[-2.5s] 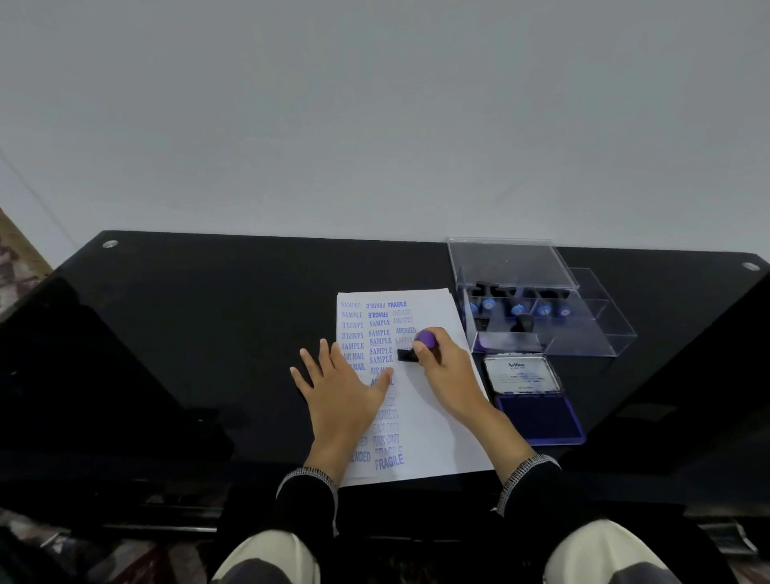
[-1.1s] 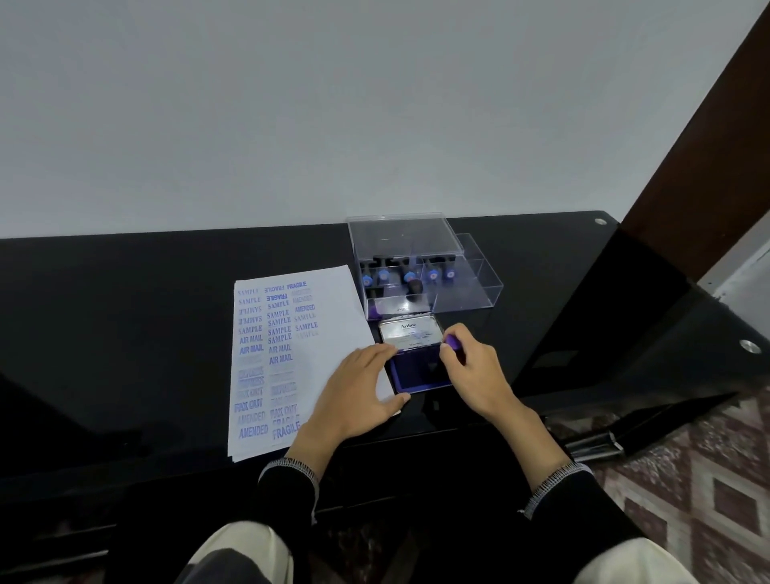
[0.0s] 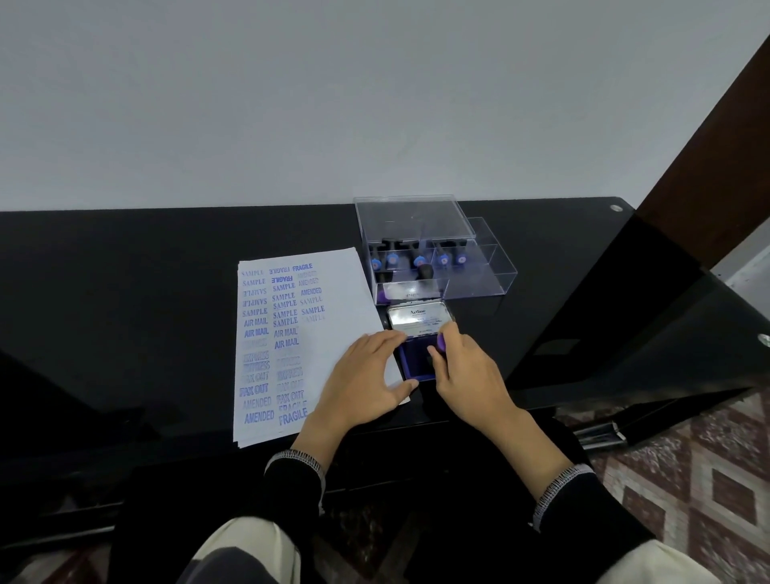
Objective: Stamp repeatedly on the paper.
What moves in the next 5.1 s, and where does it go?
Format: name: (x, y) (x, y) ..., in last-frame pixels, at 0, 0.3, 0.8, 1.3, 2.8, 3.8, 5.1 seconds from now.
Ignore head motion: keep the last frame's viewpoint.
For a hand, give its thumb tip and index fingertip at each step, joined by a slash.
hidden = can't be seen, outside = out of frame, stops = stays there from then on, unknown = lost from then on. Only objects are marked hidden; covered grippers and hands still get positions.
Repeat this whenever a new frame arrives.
rubber stamp with purple knob and black base: (440, 344) (442, 342) (440, 344) (441, 342) (442, 339) (443, 343) (315, 304)
left hand: (417, 374)/(405, 325) (415, 369)/(406, 327) (274, 314)/(283, 295) (252, 338)/(249, 310) (261, 335)/(249, 311) (260, 336)/(248, 312) (278, 329)/(254, 309)
right hand: (431, 348)/(440, 345) (432, 346)/(441, 346) (432, 351)/(440, 348) (429, 345)/(441, 346) (430, 339)/(440, 343) (432, 344)/(440, 345) (304, 298)/(312, 298)

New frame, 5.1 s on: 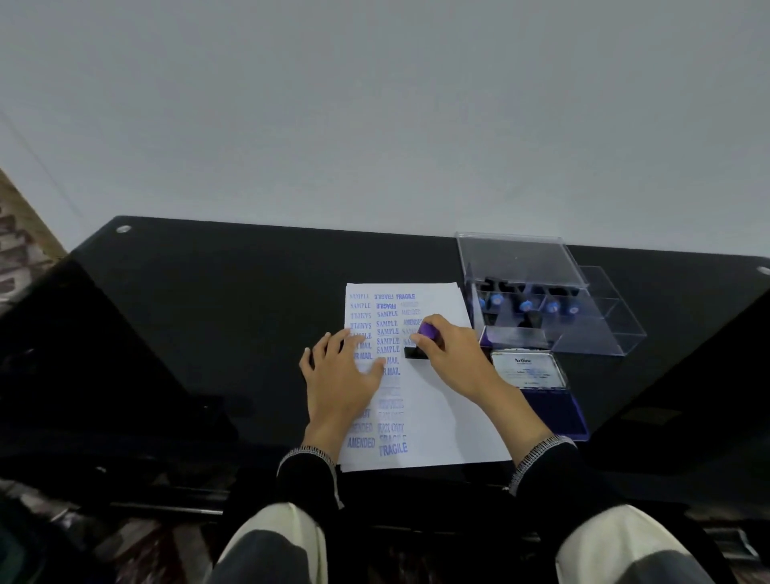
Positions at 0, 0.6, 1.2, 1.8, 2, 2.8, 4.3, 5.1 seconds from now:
right hand: (415, 331)/(420, 331) (408, 338)/(415, 335) (406, 341)/(414, 337) (406, 339)/(416, 335) (406, 345)/(415, 339) (408, 344)/(417, 339) (407, 331)/(414, 335) (406, 340)/(414, 337)

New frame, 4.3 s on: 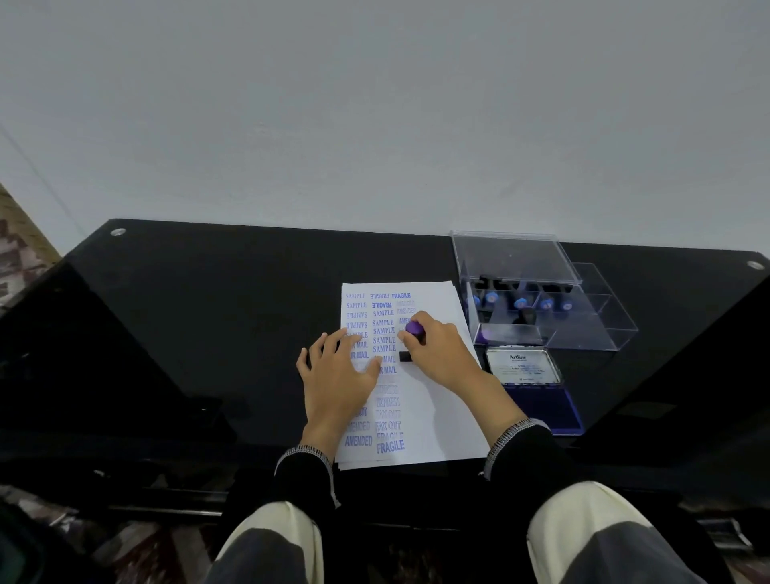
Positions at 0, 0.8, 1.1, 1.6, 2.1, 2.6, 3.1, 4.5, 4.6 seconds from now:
rubber stamp with purple knob and black base: (413, 335) (414, 341) (444, 336) (460, 340) (468, 345) (570, 375) (578, 393) (554, 378) (554, 377)
left hand: (377, 355)/(356, 333) (377, 356)/(356, 334) (377, 355)/(357, 333) (377, 354)/(357, 333) (378, 355)/(373, 350) (482, 398)/(484, 381) (498, 416)/(497, 384) (435, 379)/(460, 358) (429, 371)/(448, 350)
right hand: (403, 330)/(410, 334) (402, 339)/(410, 336) (446, 322)/(446, 332) (472, 328)/(462, 334) (478, 336)/(471, 339) (562, 365)/(561, 371) (567, 384)/(569, 387) (547, 376)/(555, 378) (545, 378)/(554, 376)

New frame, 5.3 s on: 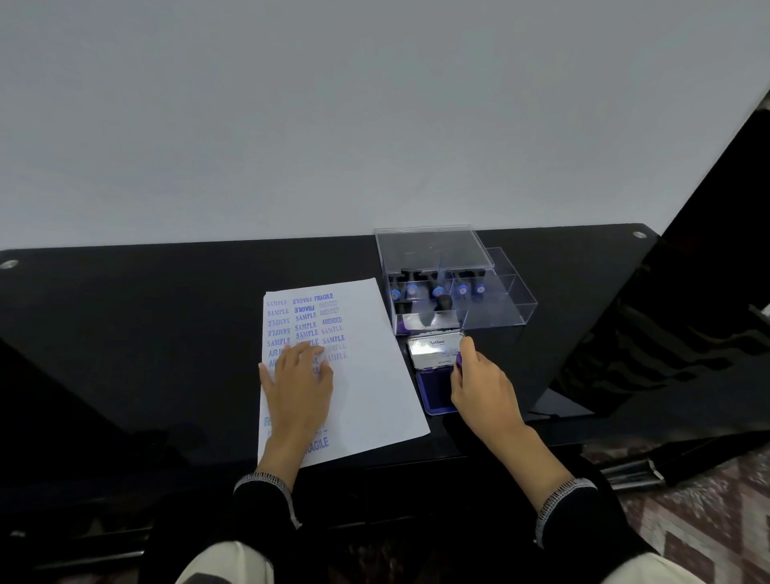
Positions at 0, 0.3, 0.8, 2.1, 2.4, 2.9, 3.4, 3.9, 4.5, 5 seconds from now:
right hand: (457, 365)/(459, 352) (459, 364)/(463, 357) (460, 367)/(466, 362) (455, 350)/(463, 359) (458, 364)/(460, 365) (458, 345)/(461, 356) (461, 365)/(462, 366) (461, 347)/(464, 358) stops

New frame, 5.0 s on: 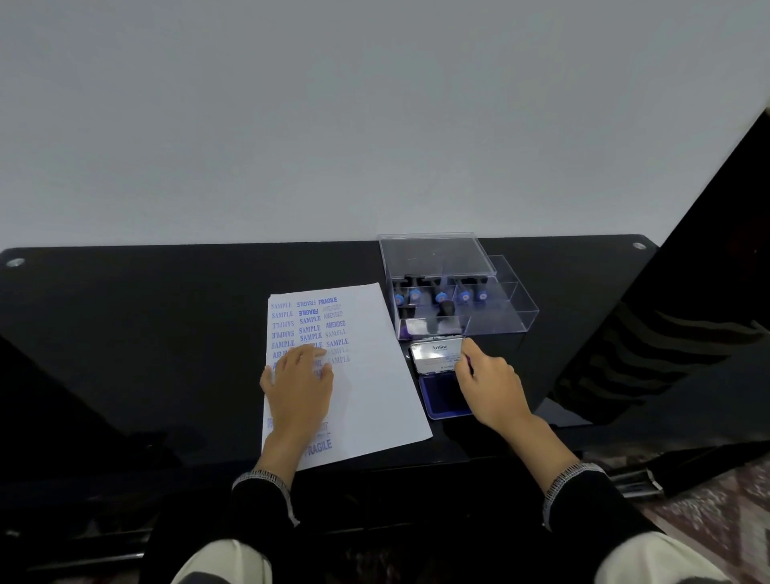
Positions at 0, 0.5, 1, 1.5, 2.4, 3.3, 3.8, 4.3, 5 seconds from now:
rubber stamp with purple knob and black base: (468, 364) (462, 366) (460, 359) (446, 359) (339, 348) (336, 356) stops
left hand: (322, 362)/(321, 350) (299, 371)/(294, 349) (293, 381)/(290, 356) (307, 395)/(306, 369) (325, 402)/(318, 362) (324, 403)/(320, 366) (313, 393)/(301, 359) (299, 381)/(278, 353) (299, 381)/(278, 355)
right hand: (464, 356)/(466, 366) (460, 360)/(463, 365) (459, 355)/(462, 362) (437, 350)/(444, 358) (326, 345)/(340, 351) (324, 354)/(336, 356) stops

